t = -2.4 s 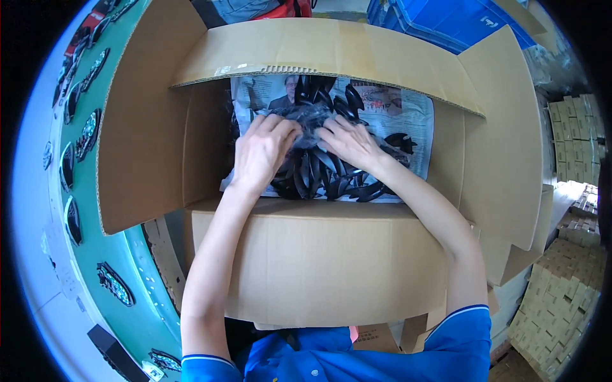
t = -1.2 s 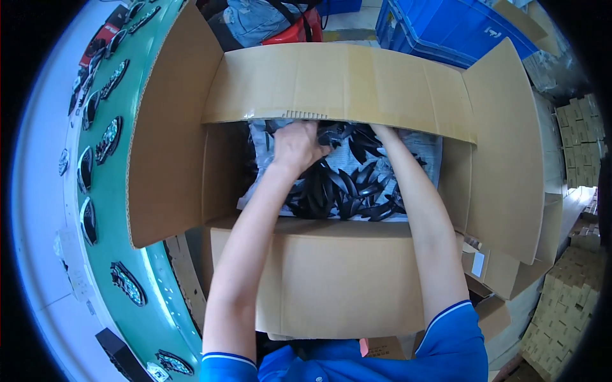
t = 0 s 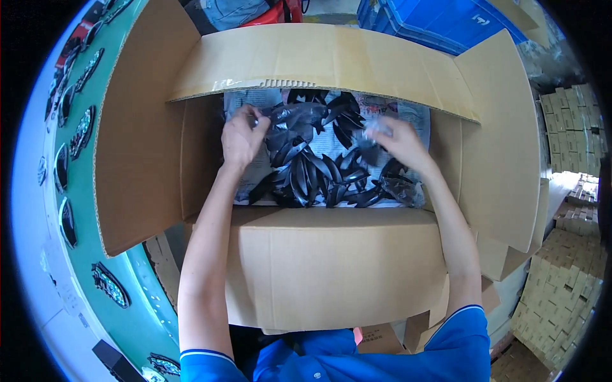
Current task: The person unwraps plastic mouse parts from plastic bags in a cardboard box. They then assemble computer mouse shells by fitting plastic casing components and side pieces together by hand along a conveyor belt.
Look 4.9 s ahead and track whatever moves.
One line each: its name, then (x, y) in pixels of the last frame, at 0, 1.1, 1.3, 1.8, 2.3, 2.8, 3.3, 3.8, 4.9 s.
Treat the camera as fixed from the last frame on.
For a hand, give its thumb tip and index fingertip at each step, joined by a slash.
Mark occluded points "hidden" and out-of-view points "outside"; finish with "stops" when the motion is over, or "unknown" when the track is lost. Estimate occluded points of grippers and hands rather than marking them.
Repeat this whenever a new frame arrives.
clear plastic bag: (371, 138) (385, 126) (411, 139) (447, 147) (441, 158) (398, 164) (508, 212) (567, 251) hidden
clear plastic bag: (402, 186) (402, 186) (402, 186) (406, 188) (399, 182) (354, 179) (436, 327) (582, 251) hidden
left hand: (265, 120)/(258, 118) (363, 184)/(366, 174) (376, 190)/(376, 177) (378, 184)/(386, 164) (375, 168)/(371, 164) (349, 145)/(351, 131) (521, 237)/(515, 202) (409, 220)/(380, 112) (177, 277)/(167, 259)
right hand: (367, 137)/(369, 128) (396, 125)/(400, 113) (430, 138)/(431, 129) (457, 151)/(461, 141) (453, 160)/(460, 149) (384, 187)/(402, 136) (377, 279)/(396, 183) (554, 246)/(555, 235) (391, 167)/(387, 159)

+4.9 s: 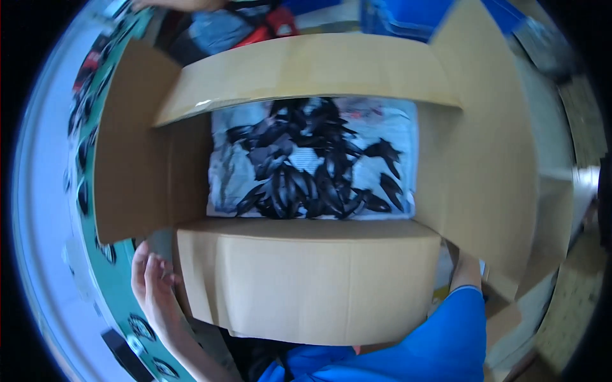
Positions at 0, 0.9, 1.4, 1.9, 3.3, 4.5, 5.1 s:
bunch of black side pieces: (306, 189) (306, 189) (306, 189) (297, 181) (335, 120) outside outside
left hand: (149, 258)/(146, 244) (121, 279)/(117, 255) (148, 319)/(141, 303) outside outside outside outside
right hand: (390, 169)/(386, 161) (500, 205)/(506, 193) (321, 166)/(331, 117) (324, 184)/(312, 154) (326, 111)/(321, 108) outside outside

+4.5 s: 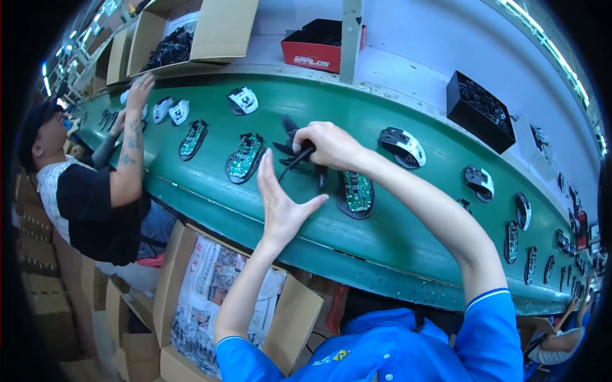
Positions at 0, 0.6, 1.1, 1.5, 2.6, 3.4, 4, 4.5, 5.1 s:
bunch of black side pieces: (301, 155) (328, 168) stops
white and black mouse shell: (523, 210) (523, 210) (523, 210) (523, 210) (517, 198) (504, 238) (497, 240) (494, 246) (504, 253)
black curved side piece: hidden hidden (541, 158) (554, 240) (535, 269) (514, 258) (505, 260) (509, 266) (518, 271)
black curved side piece: hidden (294, 116) (368, 133) stops
left hand: (323, 199)/(268, 152) (322, 202)/(293, 156) (443, 187)/(447, 158) (465, 180)/(480, 187) (513, 210)/(519, 184) (514, 258)/(498, 225) (495, 275)/(498, 211) (491, 279)/(494, 221) (495, 283)/(505, 224)
right hand: (315, 156)/(301, 145) (311, 123)/(309, 107) (542, 176)/(533, 166) (555, 244)/(551, 229) (542, 270)/(539, 266) (521, 258)/(525, 249) (513, 258)/(518, 247) (511, 266)/(524, 251) (527, 279)/(512, 218)

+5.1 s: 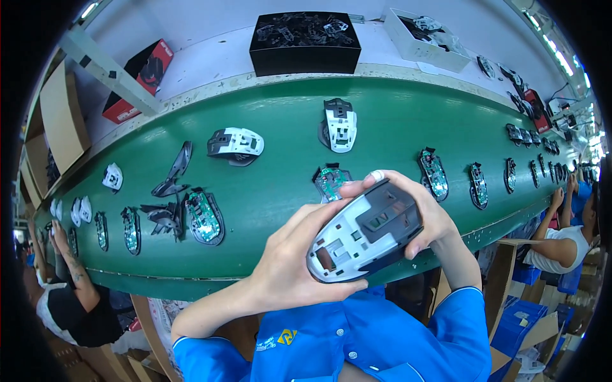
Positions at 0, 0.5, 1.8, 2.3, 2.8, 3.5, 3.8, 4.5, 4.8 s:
white and black mouse shell: (363, 232) (343, 231) (217, 201) (186, 192) (199, 193) (253, 249) (256, 252) (240, 225) (242, 218)
black curved side piece: (387, 259) (369, 251) (225, 228) (185, 211) hidden hidden hidden hidden hidden
small black plastic insert: hidden hidden hidden hidden (215, 159) (256, 250) (255, 242) (248, 212) (252, 206)
left hand: (353, 281)/(342, 198) (339, 275)/(325, 201) (191, 225)/(231, 188) (153, 206)/(198, 184) (177, 189)/(232, 181) (246, 231)/(276, 211) (261, 237)/(272, 206) (245, 212)/(245, 198) (241, 202)/(236, 191)
right hand: (407, 269)/(358, 180) (393, 252)/(343, 178) (340, 53)/(331, 36) (278, 39)/(286, 30) (250, 141)/(225, 134) (298, 242)/(289, 231) (285, 237)/(264, 218) (266, 239)/(242, 149) (268, 232)/(274, 157)

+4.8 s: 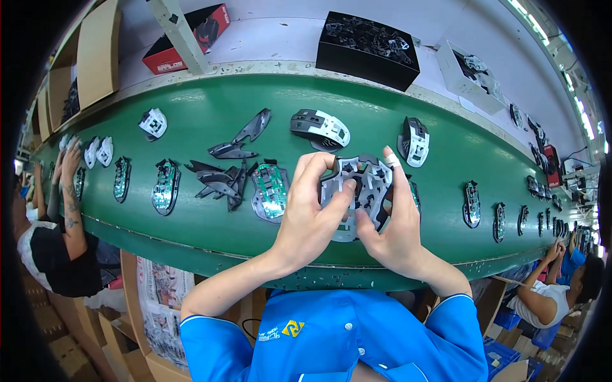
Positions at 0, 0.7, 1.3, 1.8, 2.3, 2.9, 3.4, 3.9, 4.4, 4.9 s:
white and black mouse shell: (356, 196) (373, 198) (364, 196) (396, 196) (445, 140) (451, 145) stops
white and black mouse shell: (414, 141) (414, 141) (414, 141) (414, 141) (419, 135) (342, 43) (220, 166) (272, 183) (278, 192) (275, 209)
black curved side piece: (254, 125) (254, 125) (254, 125) (254, 125) (254, 125) (265, 118) (285, 105) (279, 217) (279, 226) (278, 239)
small black plastic insert: (355, 188) (372, 203) (361, 201) hidden hidden hidden hidden hidden hidden hidden
left hand: (352, 182)/(345, 170) (353, 214)/(351, 167) (345, 210)/(341, 174) (355, 221)/(334, 139) (429, 158)/(417, 118) (354, 55)/(338, 41) (227, 215)/(211, 145) (271, 254)/(257, 146) (279, 257)/(252, 149) (275, 263)/(253, 173)
right hand: (355, 215)/(385, 152) (365, 210)/(390, 161) (354, 209)/(378, 170) (406, 199)/(413, 158) (450, 154)/(455, 130) (312, 122)/(298, 115) (325, 110)/(318, 113) (336, 212)/(324, 192) (330, 216)/(320, 192) (318, 220)/(329, 192)

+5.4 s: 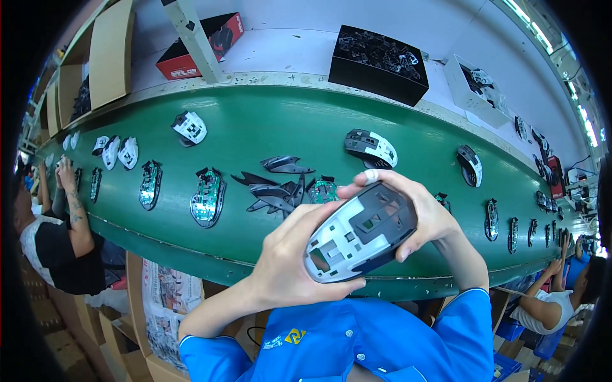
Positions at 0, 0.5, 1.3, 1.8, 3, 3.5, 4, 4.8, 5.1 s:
white and black mouse shell: (361, 232) (355, 228) (278, 179) (269, 173) (345, 263) (343, 260) (337, 246) (332, 226) (339, 223)
black curved side piece: (381, 260) (360, 258) (273, 217) (256, 203) hidden hidden hidden hidden hidden
small black plastic insert: hidden hidden hidden (402, 59) (348, 263) (348, 249) (341, 238) (331, 219) (339, 225)
left hand: (351, 279)/(342, 203) (351, 271)/(339, 200) (246, 197)/(276, 184) (238, 174)/(279, 177) (344, 242)/(361, 251) (341, 255)/(349, 226) (335, 242)/(337, 218) (322, 215)/(316, 201) (326, 241)/(320, 195)
right hand: (394, 269)/(355, 177) (378, 267)/(354, 182) (408, 67)/(407, 62) (397, 58)/(398, 63) (372, 269)/(372, 257) (367, 258)/(355, 222) (351, 250)/(349, 196) (335, 233)/(365, 169) (340, 230)/(369, 174)

